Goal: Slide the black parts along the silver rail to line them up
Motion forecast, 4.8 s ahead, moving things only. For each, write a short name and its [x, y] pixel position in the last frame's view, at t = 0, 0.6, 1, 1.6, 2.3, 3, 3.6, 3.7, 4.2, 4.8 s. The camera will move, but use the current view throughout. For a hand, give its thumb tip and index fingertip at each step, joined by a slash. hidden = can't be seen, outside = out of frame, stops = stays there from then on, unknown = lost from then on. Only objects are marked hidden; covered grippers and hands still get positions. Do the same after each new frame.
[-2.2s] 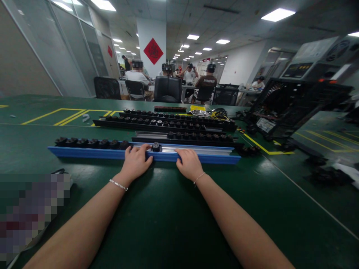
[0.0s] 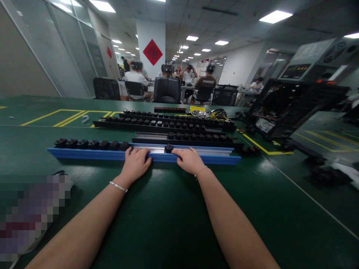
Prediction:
black plastic socket part: [169, 149] [171, 149] [176, 149] [177, 149] [180, 149] [184, 149] [185, 149] [185, 149] [187, 149] [191, 149]
right hand: [178, 158]/[171, 152] [180, 158]/[172, 152] [185, 157]/[178, 153] [184, 158]/[179, 153] [187, 158]/[182, 154] [193, 159]/[186, 153] [194, 158]/[187, 153] [194, 159]/[187, 154] [195, 159]/[188, 153] [198, 158]/[193, 154]

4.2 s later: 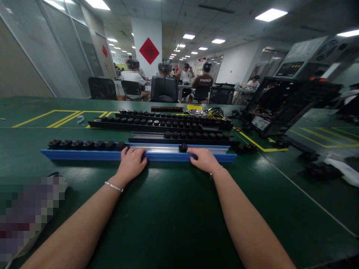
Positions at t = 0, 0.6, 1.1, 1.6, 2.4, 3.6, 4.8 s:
black plastic socket part: [183, 148] [188, 148] [190, 148] [193, 148] [204, 148] [208, 149] [216, 148]
right hand: [191, 157]/[185, 152] [194, 156]/[190, 153] [196, 155]/[192, 153] [199, 154]/[195, 154] [199, 148]/[202, 148] [203, 148]/[204, 147] [212, 147]/[213, 147]

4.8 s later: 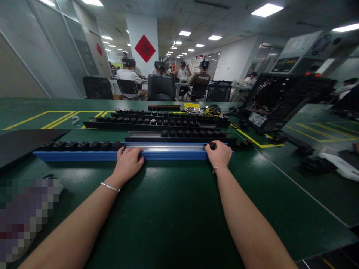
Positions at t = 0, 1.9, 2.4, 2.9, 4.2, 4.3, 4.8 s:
black plastic socket part: [213, 146] [221, 146] [225, 146] [228, 145] [234, 146] [234, 146] [238, 147]
right hand: [209, 145]/[210, 145] [217, 145]/[218, 144] [220, 145]/[220, 145] [222, 145]/[224, 144] [229, 145]/[231, 143] [230, 145]/[232, 143] [235, 146]/[237, 143]

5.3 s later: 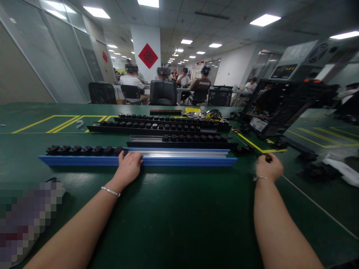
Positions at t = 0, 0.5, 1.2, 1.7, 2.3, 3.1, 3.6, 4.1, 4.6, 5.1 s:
black plastic socket part: [269, 158] [237, 153] [236, 148] hidden hidden hidden hidden hidden hidden hidden
black plastic socket part: [119, 150] [119, 150] [119, 150] [117, 149] [120, 150] [123, 150] [128, 150] [129, 151] [130, 150] [134, 151]
left hand: [140, 160]/[143, 159] [140, 160]/[142, 157] [142, 159]/[143, 157] [132, 153]/[125, 147] [133, 154]/[128, 149] [134, 154]/[134, 152] [134, 153]/[135, 151] [135, 154]/[136, 151] [136, 154]/[137, 152] [140, 155]/[141, 151]
right hand: [260, 155]/[263, 152] [231, 153]/[233, 151] [231, 149]/[236, 146] [247, 151]/[242, 149] [198, 154]/[196, 151] [194, 156]/[192, 154] stops

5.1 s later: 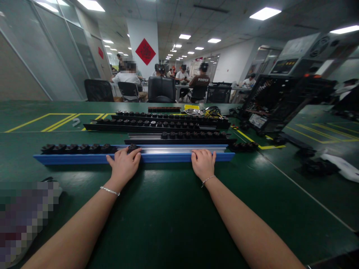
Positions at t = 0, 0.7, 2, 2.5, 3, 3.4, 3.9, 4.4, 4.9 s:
black plastic socket part: [132, 149] [135, 149] [143, 148] [145, 148] [148, 149] [150, 149] [151, 149] [152, 149] [155, 148]
left hand: [138, 153]/[140, 149] [141, 154]/[141, 149] [146, 159]/[147, 152] [146, 160]/[146, 154] [147, 160]/[143, 150] [148, 161]/[145, 149] [149, 161]/[147, 151] [149, 163]/[148, 151] [149, 164]/[148, 150]
right hand: [194, 153]/[191, 152] [194, 153]/[191, 152] [193, 153]/[191, 152] [193, 153]/[191, 152] [193, 153]/[191, 152] [193, 153]/[191, 152] [184, 156]/[183, 150] [148, 150]/[152, 144] [151, 148]/[153, 145]

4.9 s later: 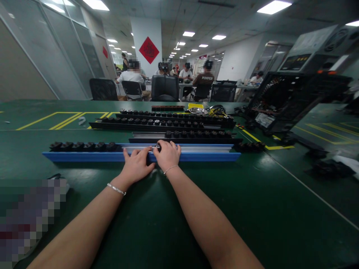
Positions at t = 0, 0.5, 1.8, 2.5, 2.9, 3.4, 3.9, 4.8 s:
black plastic socket part: [159, 147] [166, 146] [175, 146] [179, 148] [185, 147] [187, 147] [188, 147] [199, 147]
right hand: [155, 147]/[157, 144] [164, 148]/[164, 145] [172, 148]/[172, 145] [176, 148]/[177, 144] [182, 148]/[182, 144] [184, 148]/[184, 145] [187, 148]/[186, 145] [197, 148]/[197, 144]

